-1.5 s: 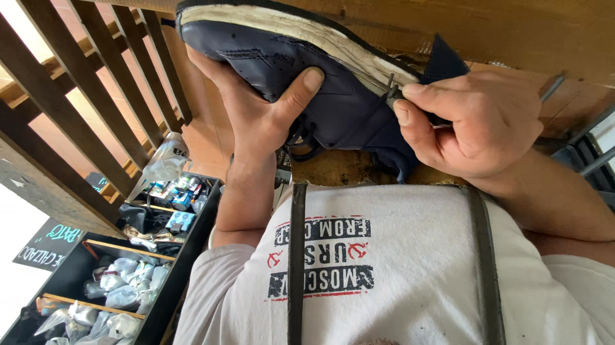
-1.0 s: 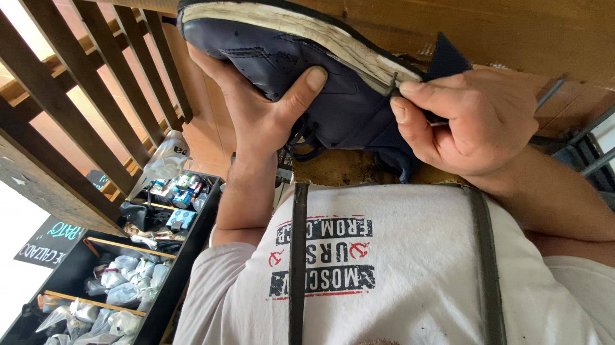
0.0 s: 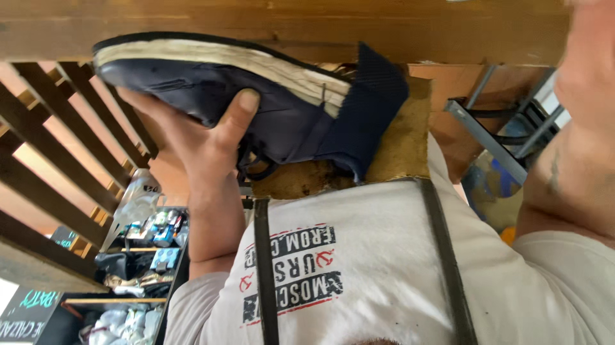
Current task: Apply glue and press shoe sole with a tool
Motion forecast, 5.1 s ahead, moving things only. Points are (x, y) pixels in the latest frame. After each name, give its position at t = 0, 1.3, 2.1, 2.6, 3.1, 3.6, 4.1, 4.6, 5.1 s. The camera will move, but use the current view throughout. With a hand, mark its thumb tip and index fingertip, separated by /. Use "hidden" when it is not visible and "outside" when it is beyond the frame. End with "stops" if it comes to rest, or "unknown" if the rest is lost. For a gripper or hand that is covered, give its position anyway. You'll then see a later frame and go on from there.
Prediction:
navy sneaker with fabric heel patch: (264, 103) (265, 97) (249, 104) (251, 106) (252, 105) (255, 105) stops
small black-handled screwdriver: hidden hidden (337, 86) (324, 100) (320, 104) (327, 105) (327, 106) (337, 103) (334, 104)
left hand: (242, 98)/(122, 90) (247, 96)/(118, 82) (248, 91)/(130, 70) (251, 94)/(132, 74) (252, 94)/(130, 76) (253, 95)/(130, 77) stops

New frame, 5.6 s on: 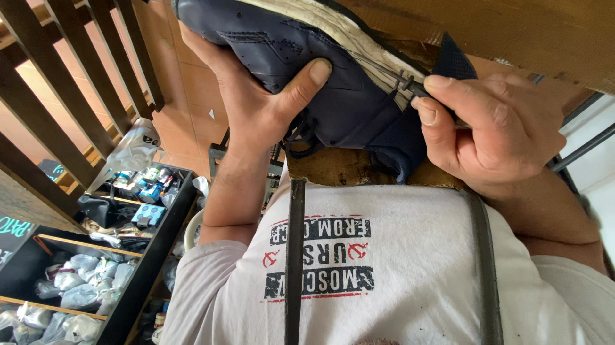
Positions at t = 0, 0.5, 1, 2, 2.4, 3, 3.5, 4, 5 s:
navy sneaker with fabric heel patch: (323, 77) (326, 77) (335, 76) (338, 81) (335, 83) (330, 75) (327, 69) (344, 70) (459, 20)
small black-handled screwdriver: (415, 88) (428, 86) (420, 87) (412, 89) (469, 62) (452, 63) (456, 66) (455, 64) hidden
left hand: (318, 66)/(188, 15) (312, 66)/(181, 5) (315, 70)/(182, 6) (318, 72)/(188, 7) (320, 69)/(195, 5) (307, 65)/outside (258, 78)/outside (272, 99)/outside (362, 29)/outside
right hand: (427, 102)/(440, 82) (438, 103)/(451, 83) (432, 101)/(439, 81) (426, 104)/(434, 84) (504, 72)/(492, 55) (494, 57)/(471, 51) (494, 60)/(473, 53) (493, 58)/(469, 51) (534, 7)/outside

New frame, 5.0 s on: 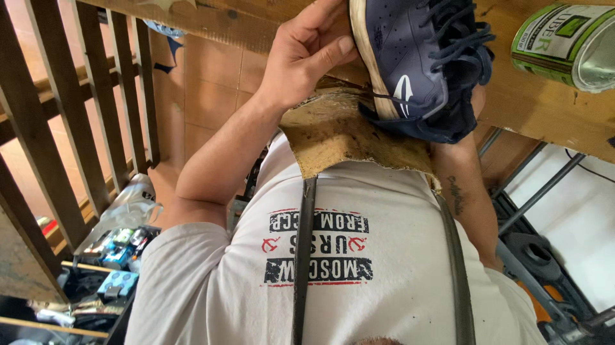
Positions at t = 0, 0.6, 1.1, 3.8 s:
navy sneaker with fabric heel patch: (418, 53) (380, 50) (311, 38) (259, 1)
small black-handled screwdriver: hidden hidden (406, 52) (535, 153)
left hand: (349, 50)/outside (348, 51)/(327, 16) (284, 21)/outside (345, 21)/(390, 23)
right hand: (470, 56)/(448, 42) (445, 59)/(427, 42) (418, 61)/(410, 63) (499, 138)/(465, 120)

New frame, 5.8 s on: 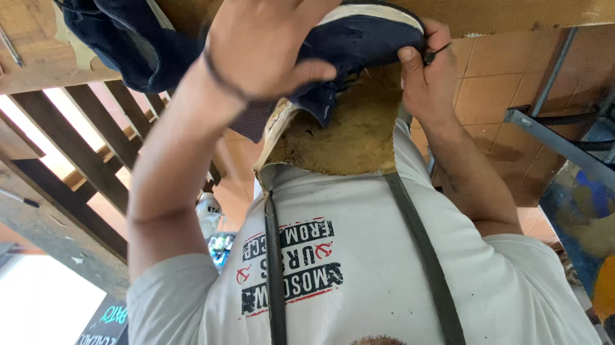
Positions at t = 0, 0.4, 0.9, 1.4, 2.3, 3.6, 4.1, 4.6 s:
navy sneaker with loose mesh lining: (332, 43) (307, 42) (322, 34) (326, 31) (293, 32) (275, 34) (266, 46) (259, 51)
small black-handled screwdriver: (430, 57) (424, 55) (440, 36) (435, 44) (425, 59) (447, 64) (435, 71) (463, 73)
right hand: (405, 51)/(409, 31) (405, 50)/(405, 33) (426, 23)/(419, 32) (412, 8)/(409, 33) (409, 54)/(409, 28) (423, 57)/(422, 35) (406, 64)/(408, 55) (454, 83)/(457, 63)

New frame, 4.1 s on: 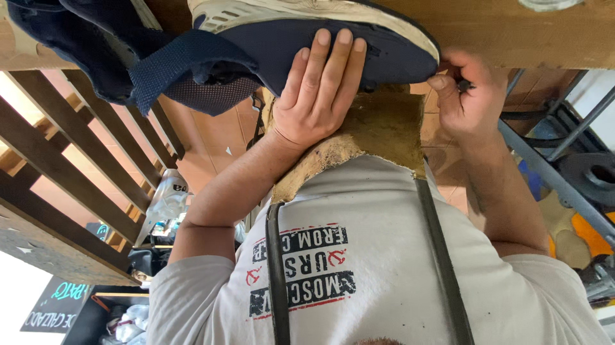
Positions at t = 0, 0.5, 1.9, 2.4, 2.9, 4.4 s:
navy sneaker with loose mesh lining: (298, 46) (291, 51) (316, 48) (316, 50) (315, 54) (301, 52)
small black-handled screwdriver: (463, 85) (493, 91) hidden hidden hidden (463, 74)
left hand: (351, 74)/(362, 47) (351, 72)/(359, 53) (369, 69)/(381, 63) (380, 86)/(390, 70) (392, 86)/(404, 75) (393, 98)/(413, 79)
right hand: (434, 76)/(436, 66) (483, 100)/(487, 80) unknown

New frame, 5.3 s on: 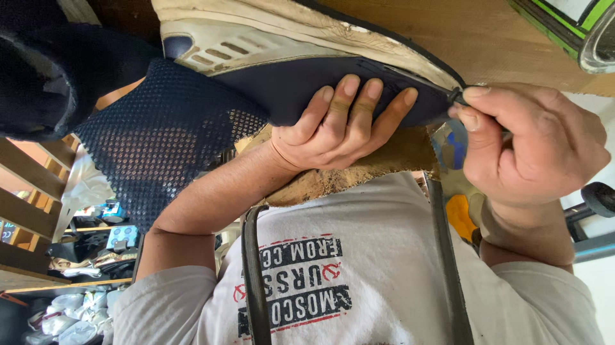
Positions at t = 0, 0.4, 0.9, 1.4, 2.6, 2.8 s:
right hand: (470, 108)/(480, 95) (482, 121)/(483, 115) (477, 109)/(476, 115) (486, 103)/(469, 116) (475, 104)/(475, 117) (476, 101)/(466, 117)

